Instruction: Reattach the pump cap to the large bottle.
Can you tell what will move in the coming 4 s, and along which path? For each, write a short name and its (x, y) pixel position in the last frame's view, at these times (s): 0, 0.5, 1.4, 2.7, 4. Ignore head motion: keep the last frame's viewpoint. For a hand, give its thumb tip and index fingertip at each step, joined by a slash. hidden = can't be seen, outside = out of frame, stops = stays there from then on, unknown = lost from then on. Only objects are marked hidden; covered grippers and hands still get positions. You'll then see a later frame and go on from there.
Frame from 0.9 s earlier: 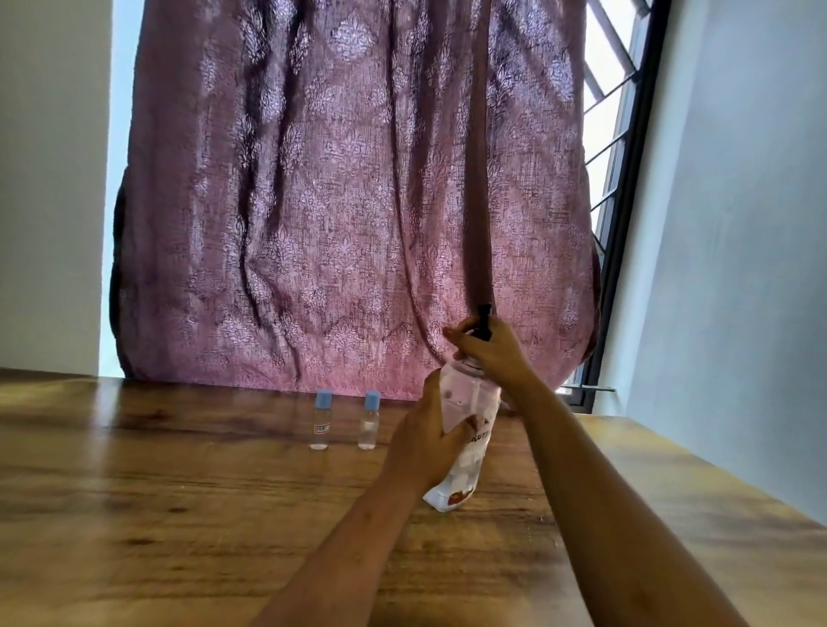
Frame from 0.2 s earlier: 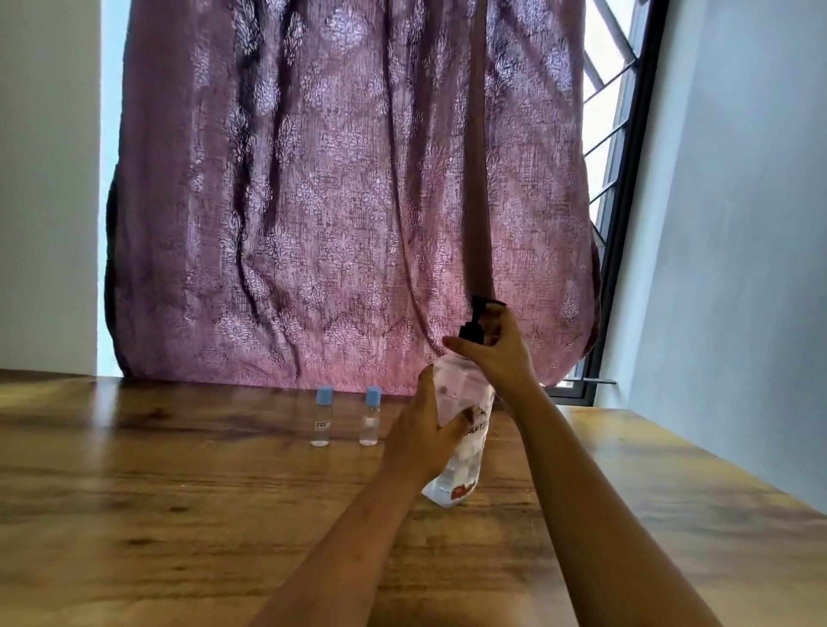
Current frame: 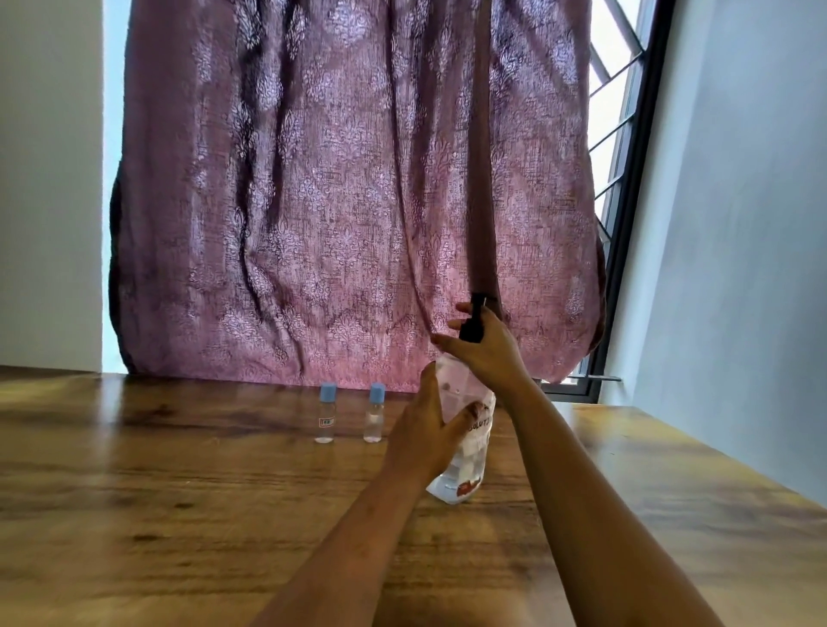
large clear labeled bottle: (461, 425) (469, 424) (467, 425) (472, 424) (491, 403)
black pump cap: (474, 319) (486, 315) (486, 320) (483, 320) (500, 319)
left hand: (488, 401)/(445, 356) (493, 405)/(450, 354) (490, 403)/(455, 357) (477, 404)/(454, 371) (444, 440)/(440, 401)
right hand: (432, 335)/(454, 306) (461, 319)/(468, 320) (459, 337)/(472, 328) (466, 334)/(468, 322) (488, 424)/(492, 396)

